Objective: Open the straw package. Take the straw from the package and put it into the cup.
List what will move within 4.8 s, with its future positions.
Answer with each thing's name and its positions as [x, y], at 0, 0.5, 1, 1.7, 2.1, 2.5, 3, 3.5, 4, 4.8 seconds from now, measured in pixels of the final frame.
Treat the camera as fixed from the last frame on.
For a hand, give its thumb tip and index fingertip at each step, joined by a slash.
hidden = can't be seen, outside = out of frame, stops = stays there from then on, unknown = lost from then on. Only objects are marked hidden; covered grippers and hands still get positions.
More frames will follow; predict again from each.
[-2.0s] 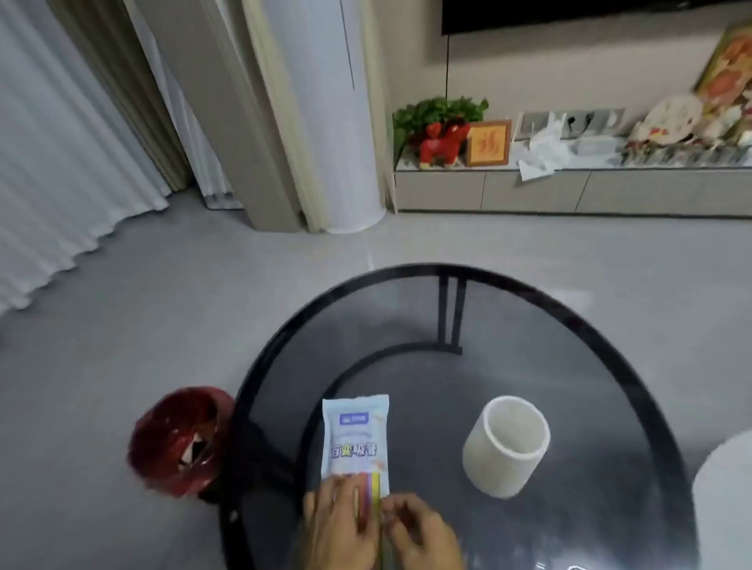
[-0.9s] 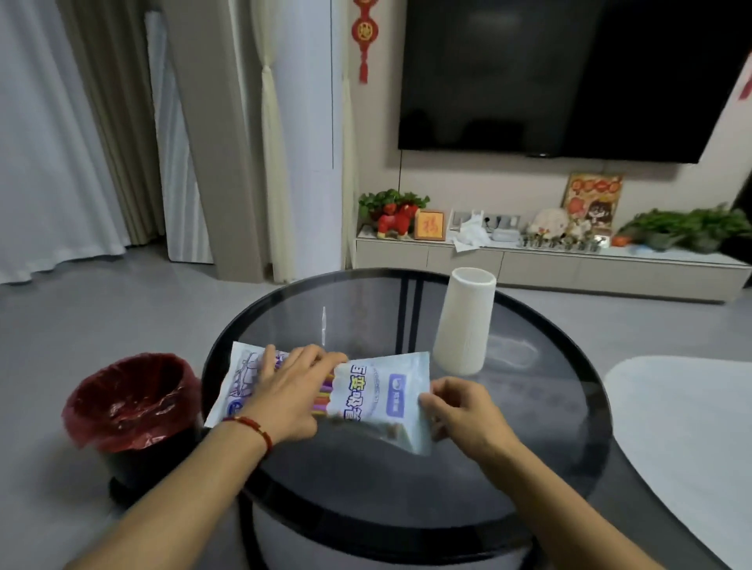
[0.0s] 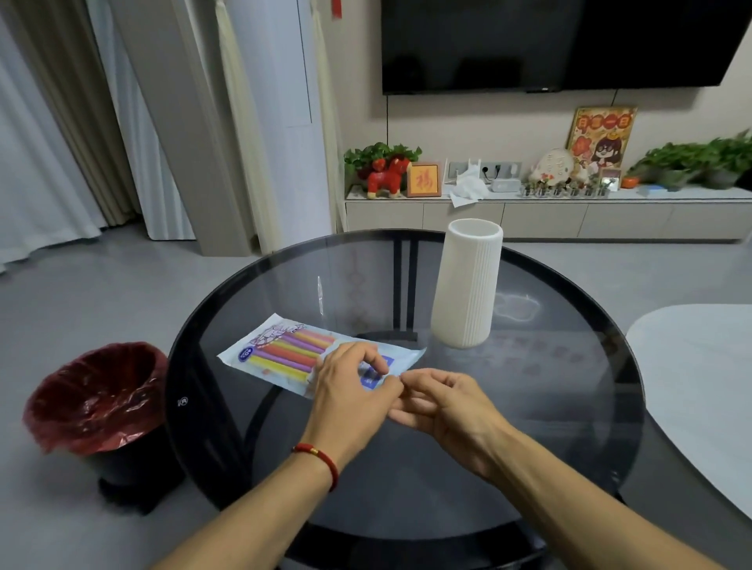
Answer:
light blue straw package: [315, 358] [311, 363] [310, 364] [307, 371] [306, 367] [304, 382] [278, 391] [263, 400] [241, 414] [253, 424]
bunch of purple, yellow and blue straws: hidden hidden hidden hidden hidden hidden hidden [387, 382] [381, 381] [449, 367]
left hand: [391, 378]/[383, 374] [393, 396]/[378, 377] [389, 395]/[377, 378] [385, 404]/[376, 387] [372, 379]/[366, 379] [395, 455]/[386, 382] [375, 423]/[372, 334] [358, 427]/[364, 344] [362, 444]/[363, 358] [388, 397]/[387, 392]
right hand: [399, 379]/[394, 387] [391, 399]/[385, 405] [391, 400]/[382, 408] [385, 401]/[389, 412] [395, 396]/[398, 400] [395, 404]/[404, 411] [379, 384]/[378, 380] [419, 379]/[414, 377] [429, 375]/[431, 376] [392, 370]/[389, 400]

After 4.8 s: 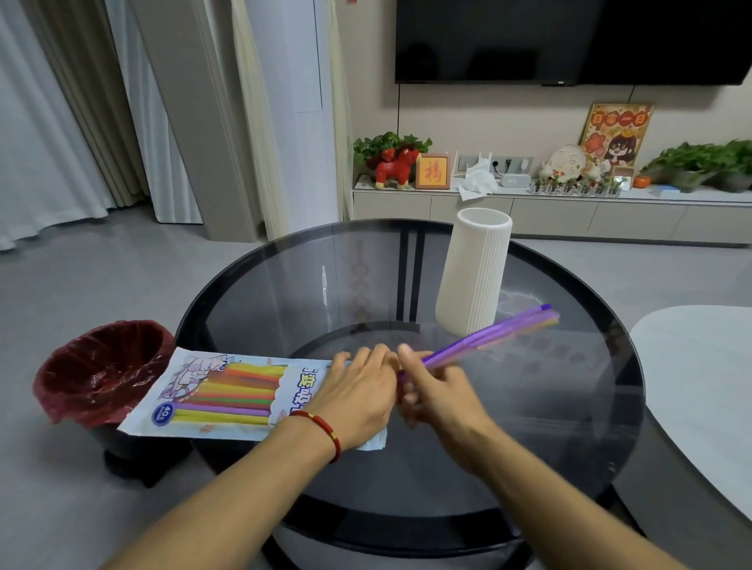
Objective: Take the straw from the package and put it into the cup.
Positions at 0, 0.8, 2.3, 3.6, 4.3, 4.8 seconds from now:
light blue straw package: [259, 398] [252, 398] [243, 403] [243, 403] [243, 403] [249, 400]
bunch of purple, yellow and blue straws: [452, 350] [496, 321] [475, 296] [528, 162] [493, 204] [493, 204]
left hand: [391, 378]/[389, 373] [402, 377]/[388, 379] [416, 380]/[419, 335] [384, 349]/[395, 331] [390, 418]/[376, 340] [356, 430]/[372, 352]
right hand: [396, 352]/[392, 381] [436, 332]/[422, 344] [444, 335]/[465, 349] [476, 202]/[491, 208] [531, 136]/[536, 129] [389, 371]/[383, 368]

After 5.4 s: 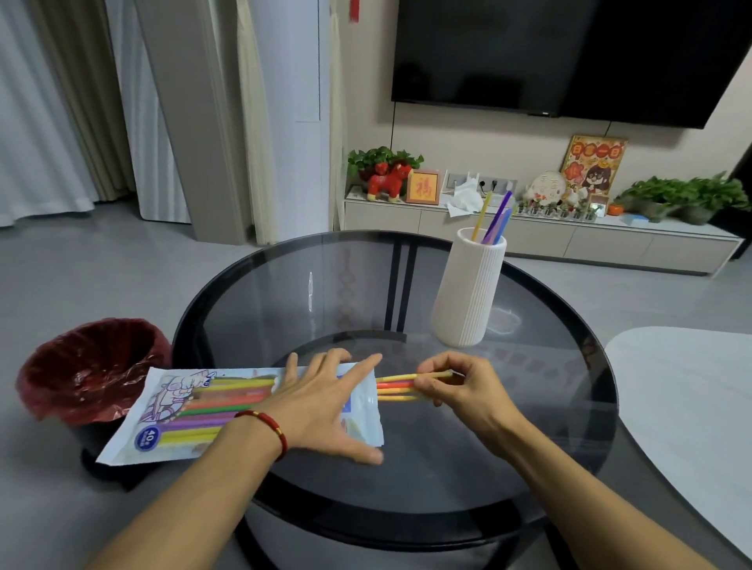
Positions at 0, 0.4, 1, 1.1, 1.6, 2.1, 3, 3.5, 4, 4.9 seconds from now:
light blue straw package: [247, 411] [226, 413] [225, 416] [224, 408] [224, 408] [224, 408] [224, 408] [254, 403] [278, 340] [248, 387]
bunch of orange and yellow straws: [394, 385] [386, 378] [480, 336] [514, 303] [486, 329] [630, 192] [493, 229] stops
bunch of mostly yellow straws: hidden hidden hidden hidden hidden hidden hidden hidden [395, 406] [397, 371]
left hand: [381, 452]/[378, 354] [367, 389]/[358, 383] [380, 402]/[373, 365] [382, 409]/[374, 372] [404, 412]/[397, 374] [402, 369]/[406, 345] [409, 397]/[395, 344] [360, 439]/[379, 361] [333, 396]/[394, 331] [411, 415]/[391, 344]
right hand: [415, 380]/[418, 380] [463, 355]/[463, 354] [454, 332]/[445, 350] [479, 299]/[474, 319] [458, 343]/[459, 362] [550, 194]/[535, 210] [499, 177]/[501, 179] [416, 368]/[408, 383] [389, 378]/[367, 402] [458, 353]/[455, 351]

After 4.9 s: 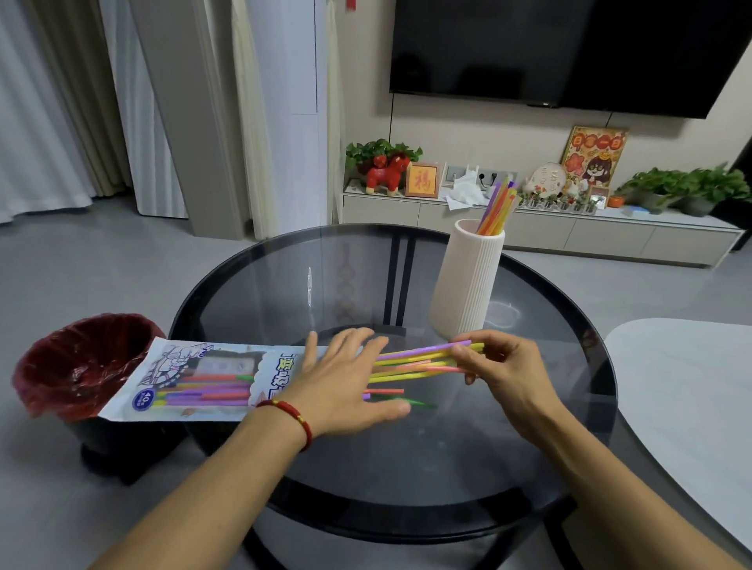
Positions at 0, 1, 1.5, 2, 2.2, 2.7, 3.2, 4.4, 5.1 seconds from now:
light blue straw package: [241, 380] [239, 387] [239, 390] [239, 390] [239, 390] [239, 390] [239, 390] [258, 382] [238, 379]
bunch of mostly yellow straws: [394, 363] [521, 291] [504, 298] [584, 269] [641, 196] [517, 178] [480, 215] [494, 216] [494, 216]
bunch of red, green and purple straws: [388, 396] [388, 396] [388, 396] [388, 396] [388, 396] [388, 396] [388, 396] [393, 400] [406, 392]
left hand: [407, 407]/[388, 337] [383, 391]/[385, 379] [388, 390]/[386, 385] [400, 372]/[401, 357] [400, 367]/[397, 343] [400, 364]/[395, 337] [398, 371]/[390, 337] [360, 442]/[380, 355] [396, 395]/[385, 377]
right hand: [456, 345]/[452, 343] [490, 289]/[483, 305] [471, 309]/[465, 327] [525, 267]/[513, 276] [572, 191]/[568, 201] [475, 196]/[493, 210] [471, 203]/[483, 178] [403, 418]/[408, 387] [438, 394]/[456, 392]

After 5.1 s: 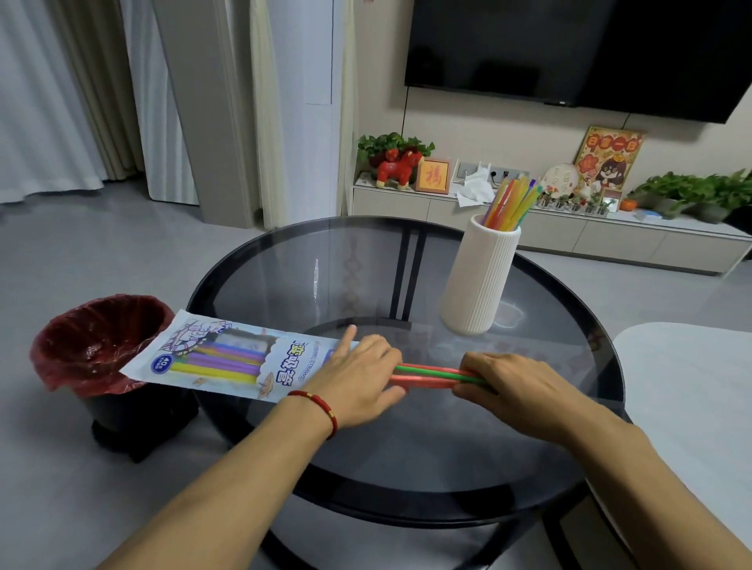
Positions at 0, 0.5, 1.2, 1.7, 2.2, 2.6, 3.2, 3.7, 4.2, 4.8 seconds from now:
bunch of red, green and purple straws: [429, 376] [464, 330] [591, 257] [516, 287] [491, 310] [530, 283] [654, 232] [546, 166] [499, 205] [500, 212]
left hand: [407, 384]/[396, 366] [404, 345]/[403, 345] [402, 391]/[404, 351] [401, 390]/[404, 364] [413, 386]/[412, 356] [463, 355]/[463, 328] [413, 351]/[412, 312] [404, 344]/[400, 308] [406, 341]/[403, 305] [411, 350]/[403, 312]
right hand: [449, 384]/[466, 384] [418, 349]/[435, 384] [544, 262]/[520, 286] [483, 303]/[477, 329] [461, 327]/[464, 350] [456, 315]/[456, 336] [620, 203]/[585, 222] [523, 165]/[527, 195] [515, 170]/[507, 184] [494, 184]/[505, 150]

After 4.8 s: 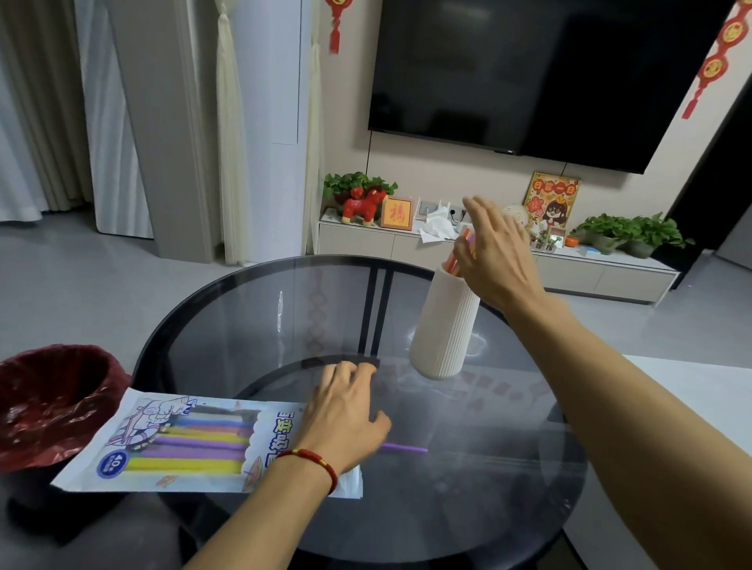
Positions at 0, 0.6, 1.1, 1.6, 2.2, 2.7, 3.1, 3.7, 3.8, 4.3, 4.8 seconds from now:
light blue straw package: [215, 444] [225, 446] [253, 388] [235, 425] [226, 428] [229, 433] [218, 434] stops
bunch of purple, pink and blue straws: hidden hidden hidden [371, 414] [378, 418] [473, 395] [505, 309] [464, 354] [465, 354] [598, 242] [491, 207]
single blue straw: hidden hidden hidden hidden [403, 433] [444, 469] stops
left hand: [386, 404]/[376, 362] [340, 501]/[350, 395] [321, 460]/[389, 379] [292, 476]/[357, 380] [370, 431]/[366, 396] [382, 427]/[375, 424] [370, 442]/[365, 435] [373, 443]/[370, 437] [373, 442]/[369, 436] [384, 415]/[389, 400] [380, 409]/[389, 383]
right hand: [460, 237]/[468, 205] [408, 420]/[406, 427] [379, 424]/[365, 448] [424, 417]/[415, 411] [433, 396]/[432, 403] [424, 381]/[420, 405] [463, 317]/[460, 339] [426, 371]/[428, 389] [428, 371]/[430, 389] [520, 235]/[508, 250] [457, 240]/[469, 252]

